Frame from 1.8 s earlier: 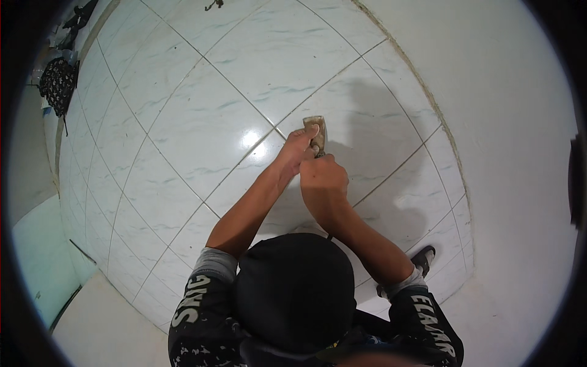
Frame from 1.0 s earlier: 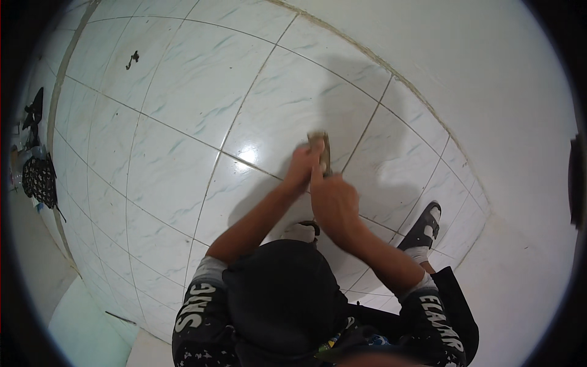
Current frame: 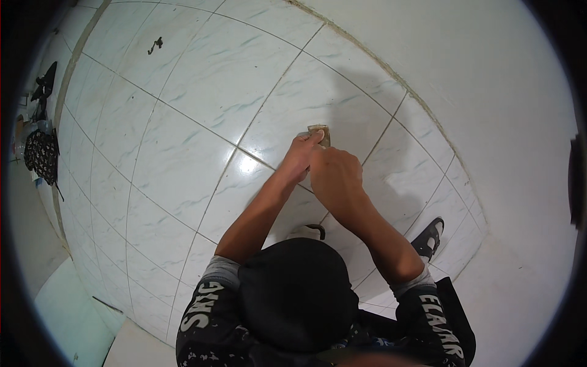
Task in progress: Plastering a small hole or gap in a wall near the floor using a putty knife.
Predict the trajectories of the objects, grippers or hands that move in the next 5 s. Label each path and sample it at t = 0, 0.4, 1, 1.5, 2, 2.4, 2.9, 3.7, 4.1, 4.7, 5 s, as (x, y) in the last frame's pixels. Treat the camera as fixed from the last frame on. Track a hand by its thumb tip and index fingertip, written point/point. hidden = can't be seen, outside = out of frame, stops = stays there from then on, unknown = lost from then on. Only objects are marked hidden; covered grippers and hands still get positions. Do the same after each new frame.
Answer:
metal putty knife: (322, 139) (315, 178) (305, 150) (259, 147) (201, 161) (182, 148) (159, 139) (182, 128) (179, 119) (180, 119) (174, 114)
left hand: (321, 130)/(323, 144) (317, 169)/(316, 186) (305, 142)/(308, 158) (260, 139)/(265, 154) (209, 159)/(218, 170) (199, 186)/(212, 192) (185, 259)/(196, 261) (160, 214)/(164, 224) (166, 123)/(177, 133) (178, 119)/(186, 127) (175, 113)/(184, 118)
right hand: (319, 169)/(320, 161) (314, 217)/(316, 197) (310, 185)/(309, 165) (268, 169)/(270, 161) (218, 176)/(218, 170) (200, 157)/(199, 151) (156, 128)/(159, 127) (204, 121)/(203, 109) (191, 129)/(199, 132) (179, 128)/(183, 137) (168, 122)/(172, 126)

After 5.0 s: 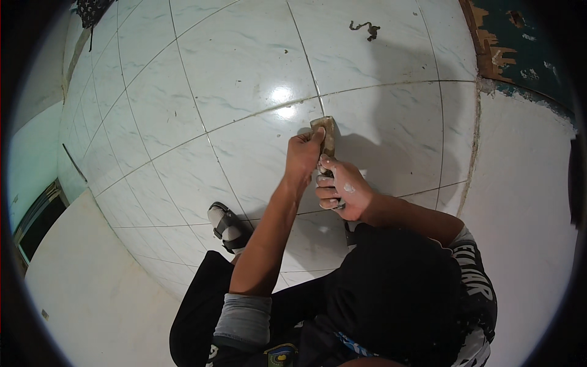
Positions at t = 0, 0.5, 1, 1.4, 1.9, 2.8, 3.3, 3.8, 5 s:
metal putty knife: (326, 139) (325, 139) (324, 132) (341, 141) (343, 133) (346, 125) (340, 120) (340, 117) (375, 121)
left hand: (322, 128)/(325, 140) (322, 127)/(327, 137) (320, 121)/(326, 133) (337, 129)/(341, 140) (339, 117)/(342, 130) (339, 109)/(344, 121) (335, 108)/(340, 120) (336, 106)/(341, 117) (370, 110)/(372, 120)
right hand: (322, 157)/(324, 169) (323, 159)/(325, 171) (323, 151)/(328, 164) (336, 159)/(340, 172) (341, 148)/(346, 161) (337, 142)/(343, 153) (334, 142)/(339, 151) (335, 135)/(340, 142) (372, 137)/(378, 148)

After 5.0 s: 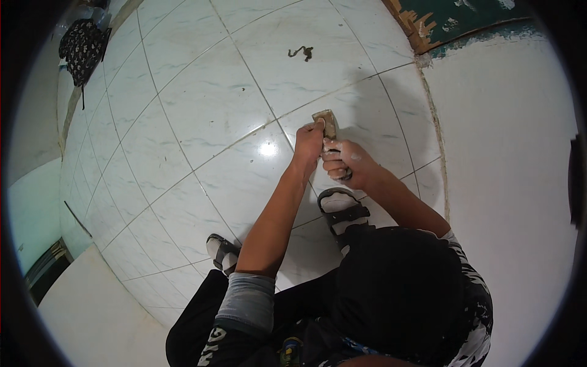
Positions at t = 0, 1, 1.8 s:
metal putty knife: (327, 127) (356, 101) (370, 104)
left hand: (323, 119)/(328, 128) (343, 105)/(349, 124) (363, 99)/(362, 109)
right hand: (326, 139)/(333, 146) (367, 128)/(367, 127) (378, 125)/(378, 123)

